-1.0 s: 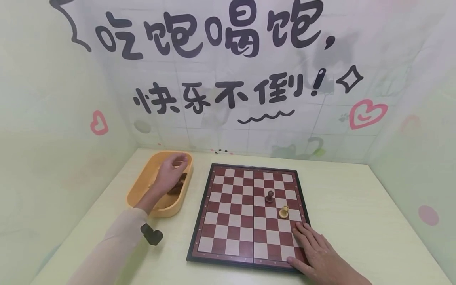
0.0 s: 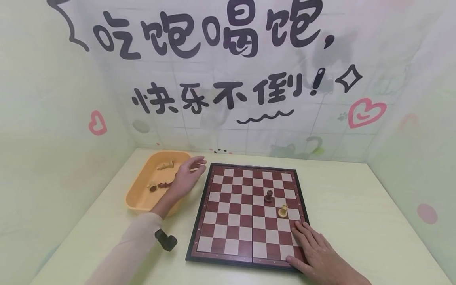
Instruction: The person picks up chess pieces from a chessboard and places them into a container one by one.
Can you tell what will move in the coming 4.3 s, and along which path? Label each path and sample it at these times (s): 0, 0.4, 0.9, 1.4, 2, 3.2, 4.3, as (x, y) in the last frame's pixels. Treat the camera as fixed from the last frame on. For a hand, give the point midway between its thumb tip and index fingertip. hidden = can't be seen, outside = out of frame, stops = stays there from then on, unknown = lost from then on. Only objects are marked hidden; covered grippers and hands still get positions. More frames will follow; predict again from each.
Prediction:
left hand: (198, 162) (206, 165) (215, 165) (224, 167) (235, 171) (259, 190) (265, 193)

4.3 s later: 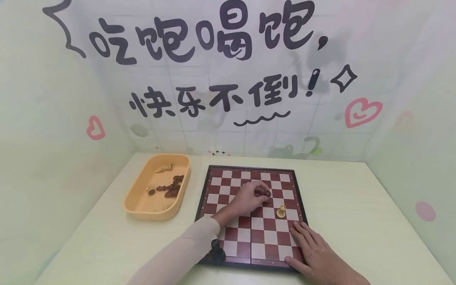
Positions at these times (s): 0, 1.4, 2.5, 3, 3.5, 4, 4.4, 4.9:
dark brown chess pawn: (266, 197) (246, 189) (217, 178) (201, 178) (193, 177) (180, 175) (162, 175) hidden
left hand: (263, 195) (243, 185) (211, 176) (196, 175) (187, 174) (174, 173) (167, 173) (160, 170)

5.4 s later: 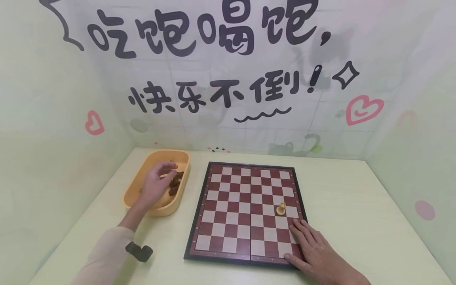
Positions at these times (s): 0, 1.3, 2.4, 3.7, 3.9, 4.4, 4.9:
left hand: (171, 169) (203, 176) (233, 184) (264, 193) (270, 196) (277, 203) (278, 206)

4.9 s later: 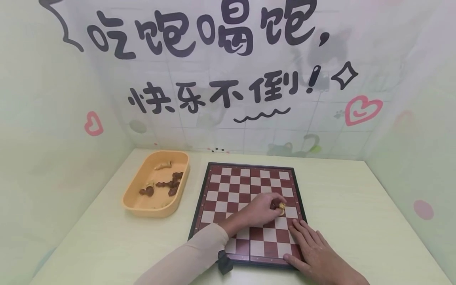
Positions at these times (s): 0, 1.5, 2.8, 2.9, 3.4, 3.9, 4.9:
light wooden chess pawn: (281, 209) (263, 187) (242, 175) (241, 174) (231, 173) (223, 173) (197, 169)
left hand: (278, 207) (258, 183) (238, 171) (237, 171) (227, 170) (218, 169) (192, 165)

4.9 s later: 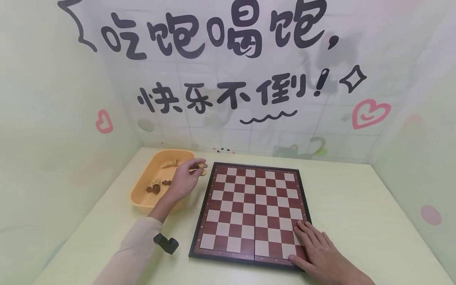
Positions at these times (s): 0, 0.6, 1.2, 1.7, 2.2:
light wooden chess pawn: (203, 169) (185, 170) (171, 172) hidden hidden
left hand: (198, 165) (180, 167) (168, 170) (169, 171) (177, 171)

